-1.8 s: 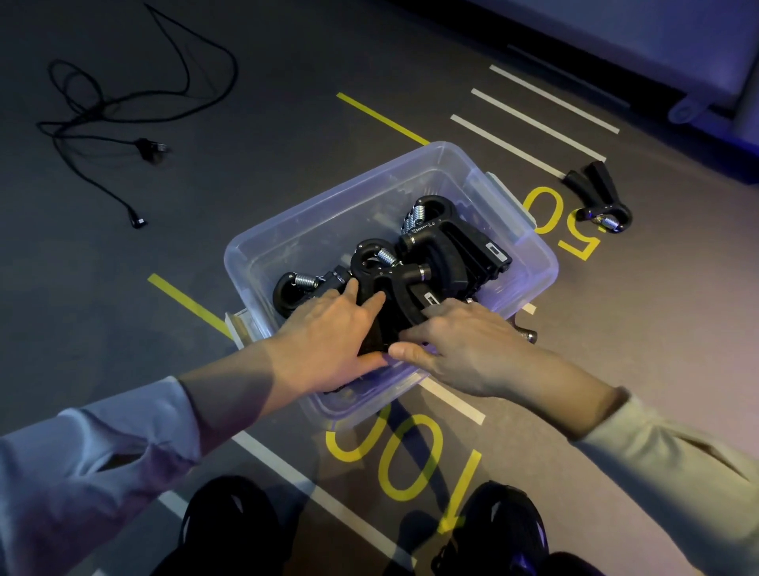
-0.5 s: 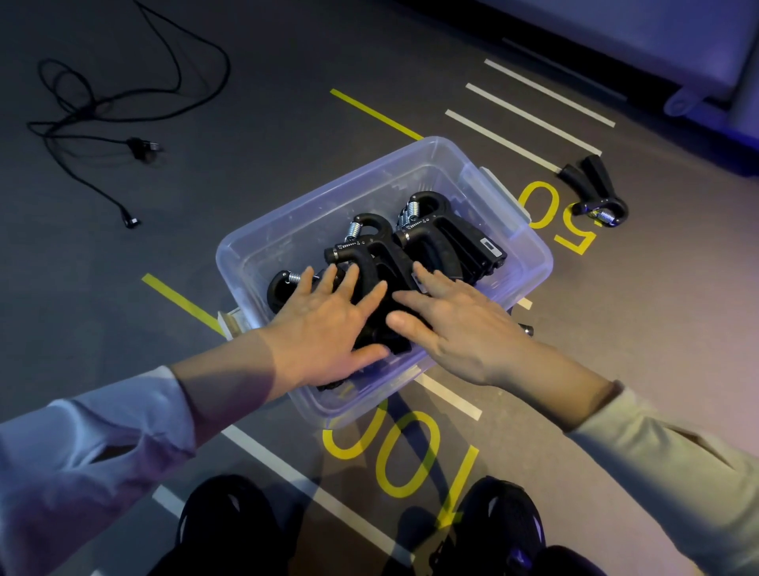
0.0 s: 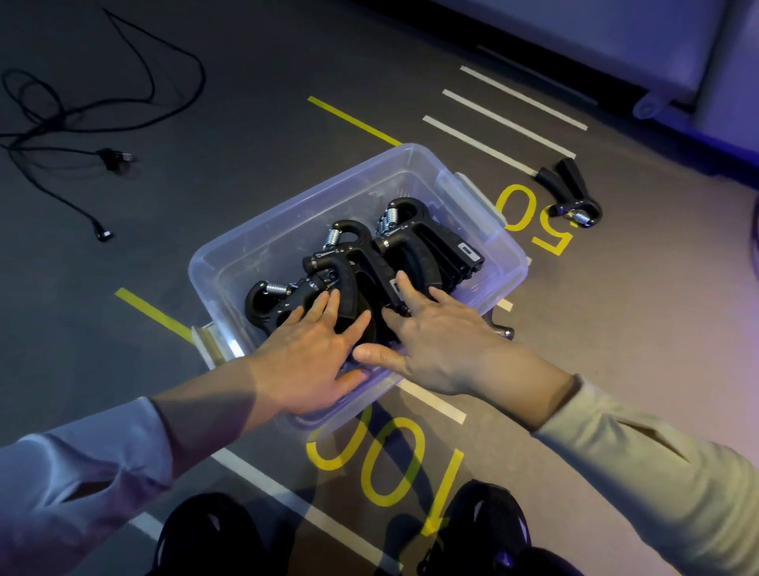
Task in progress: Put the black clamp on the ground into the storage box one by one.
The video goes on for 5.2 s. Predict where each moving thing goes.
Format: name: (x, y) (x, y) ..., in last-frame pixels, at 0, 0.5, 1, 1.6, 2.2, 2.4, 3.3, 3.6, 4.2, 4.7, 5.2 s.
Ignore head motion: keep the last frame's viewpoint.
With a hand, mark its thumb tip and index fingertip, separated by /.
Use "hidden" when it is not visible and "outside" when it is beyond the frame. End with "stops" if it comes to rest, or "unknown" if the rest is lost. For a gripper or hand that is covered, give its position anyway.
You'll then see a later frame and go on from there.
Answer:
black spring hand gripper: (570, 196) (570, 196) (570, 196) (571, 190) (580, 226) (597, 205) (321, 284) (323, 318) (295, 310) stops
left hand: (373, 367)/(374, 301) (475, 281)/(464, 192) (568, 230)/(539, 176) (577, 231)/(552, 190) (567, 236)/(544, 191) (538, 275)/(524, 212) (348, 340)/(341, 248) (296, 295)/(310, 276) (276, 297)/(277, 245) (306, 334)/(297, 270) (307, 332)/(306, 270)
right hand: (357, 348)/(378, 299) (455, 253)/(455, 212) (550, 206)/(581, 184) (553, 216)/(567, 214) (562, 248)/(554, 243) (578, 220)/(578, 203) (283, 277)/(262, 290) (352, 252)/(334, 285) (293, 369)/(303, 338) (288, 380)/(293, 323) (296, 397)/(298, 325)

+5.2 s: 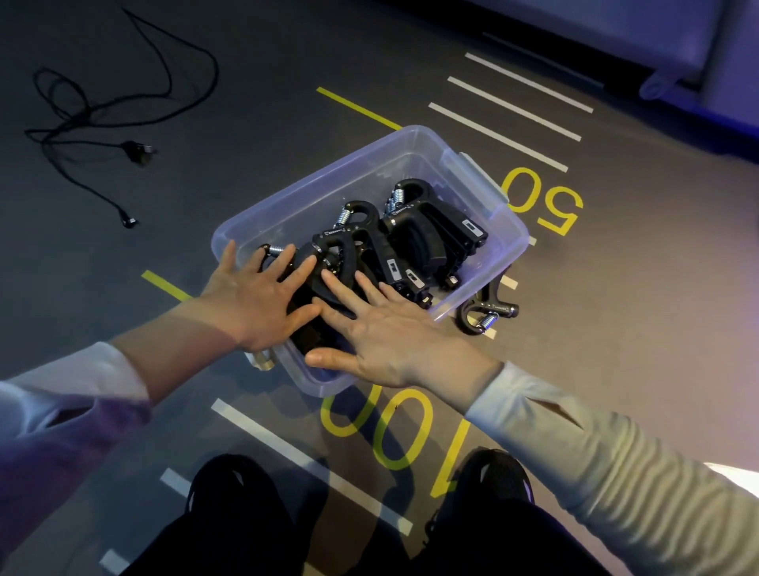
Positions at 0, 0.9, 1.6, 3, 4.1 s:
black spring hand gripper: (486, 306) (486, 306) (529, 262) (410, 208) (447, 212)
left hand: (320, 300)/(318, 245) (515, 291)/(503, 215) (530, 284)/(513, 211) (393, 266)/(381, 166) (396, 270)/(376, 200)
right hand: (311, 356)/(311, 296) (490, 307)/(506, 274) (515, 285)/(528, 257) (417, 202)/(409, 203) (391, 249)/(419, 217)

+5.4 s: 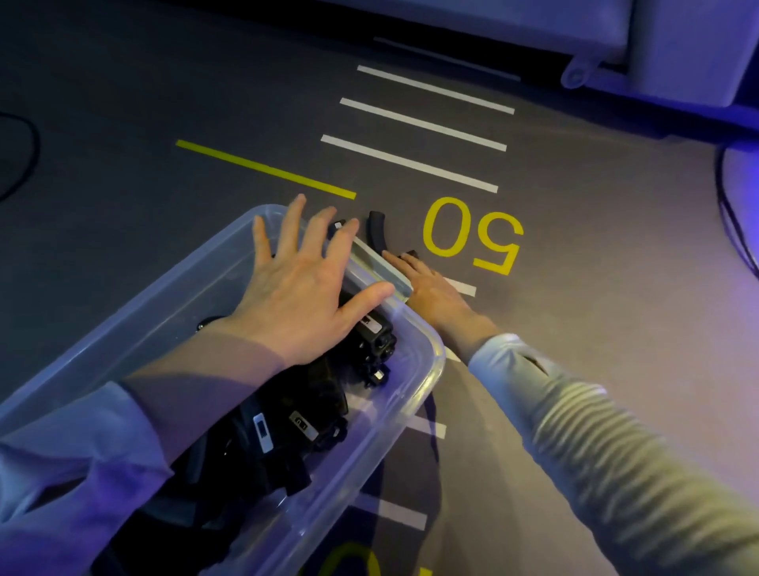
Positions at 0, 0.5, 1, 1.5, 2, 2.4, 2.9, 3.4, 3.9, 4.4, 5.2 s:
black spring hand gripper: (374, 240) (381, 245) (455, 173) (229, 403) (187, 448) (189, 444) (215, 431) (183, 438) (148, 393) (212, 401) (122, 405)
left hand: (392, 279)/(356, 208) (394, 279)/(360, 211) (363, 334)/(326, 227) (152, 470)/(111, 339) (215, 541)/(200, 495) (173, 520)/(186, 440) (161, 493)/(183, 404) (128, 476)/(119, 463) (153, 460)/(153, 465) (137, 458)/(168, 408) outside/(73, 356)
right hand: (383, 295)/(379, 248) (382, 292)/(394, 264) (486, 249)/(457, 183) (318, 483)/(267, 396) (198, 482)/(200, 398) (196, 512)/(206, 445) (223, 437)/(235, 377) (266, 412)/(274, 347) (55, 465)/(62, 393) (149, 562)/(180, 453) (76, 557)/(58, 479)

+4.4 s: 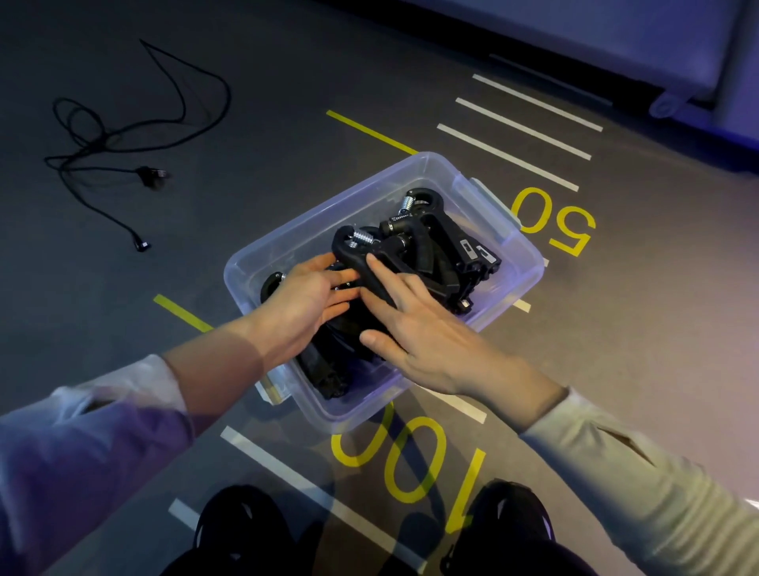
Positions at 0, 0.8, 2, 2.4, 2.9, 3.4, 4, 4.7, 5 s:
black spring hand gripper: (385, 264) (360, 237) (389, 260) stops
left hand: (353, 276)/(371, 253) (337, 202)/(368, 190) (386, 333)/(369, 264) (381, 318)/(368, 272) (395, 303)/(371, 265) (423, 314)/(423, 232) (465, 283)/(434, 222) (545, 257)/(529, 203) (542, 253)/(526, 203)
right hand: (360, 329)/(363, 289) (371, 280)/(358, 247) (387, 306)/(382, 249) (391, 317)/(386, 256) (402, 284)/(396, 235) (402, 298)/(414, 227) (513, 234)/(536, 183) (471, 348)/(485, 292) (472, 330)/(489, 283)

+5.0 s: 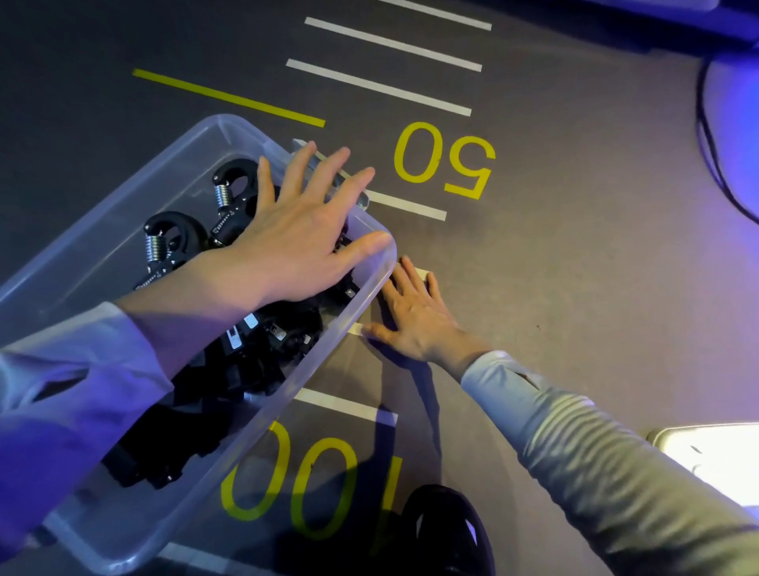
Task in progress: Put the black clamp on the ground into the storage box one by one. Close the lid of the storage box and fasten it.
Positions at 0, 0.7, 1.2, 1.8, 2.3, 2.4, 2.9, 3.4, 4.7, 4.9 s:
white box lid with grey handle: (717, 461) (717, 461) (717, 461) (717, 461) (717, 461) (717, 461) (717, 461) (717, 461) outside outside
left hand: (386, 235)/(368, 160) (273, 183)/(252, 111) (250, 175)/(249, 106) (297, 332)/(295, 227) (292, 429)/(283, 326) (283, 438)/(263, 332) (333, 490)/(306, 318) outside outside/(611, 487) (600, 559)/(551, 437)
right hand: (364, 323)/(376, 260) (358, 216)/(353, 181) (353, 250)/(347, 227) (375, 440)/(376, 374) (348, 415)/(382, 315) (274, 407)/(297, 298) (322, 400)/(354, 299) outside outside (748, 503)/outside

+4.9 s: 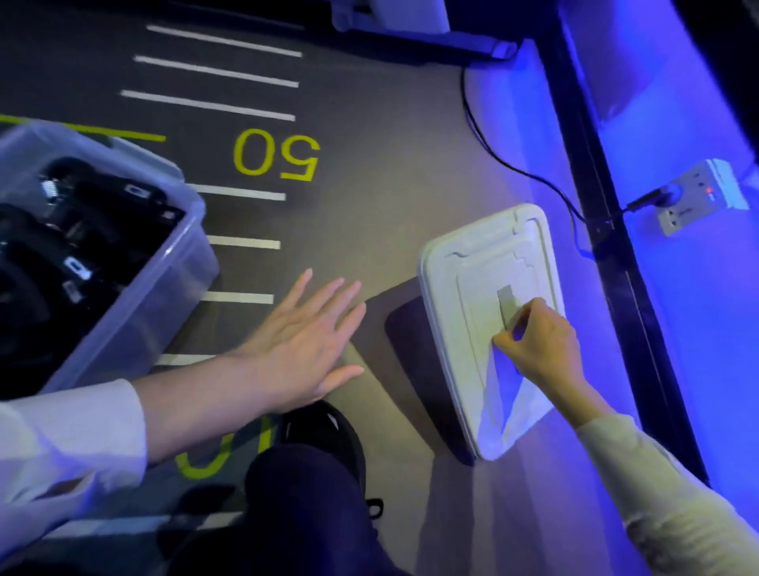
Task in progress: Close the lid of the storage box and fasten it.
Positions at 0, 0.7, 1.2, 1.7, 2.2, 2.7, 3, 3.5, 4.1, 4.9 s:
white box lid with grey handle: (500, 330) (209, 169) (185, 228) (153, 265) (161, 275) (156, 287) (155, 290) (157, 290) (153, 294) (169, 276)
left hand: (356, 356)/(336, 305) outside outside outside outside outside outside outside outside outside
right hand: (494, 330)/(514, 322) (89, 184)/(80, 142) (8, 236)/outside outside (61, 190)/(74, 148) (96, 171)/(82, 130) (104, 162)/(83, 126) (106, 164)/(84, 127) (102, 162)/(135, 151) (110, 164)/(128, 146)

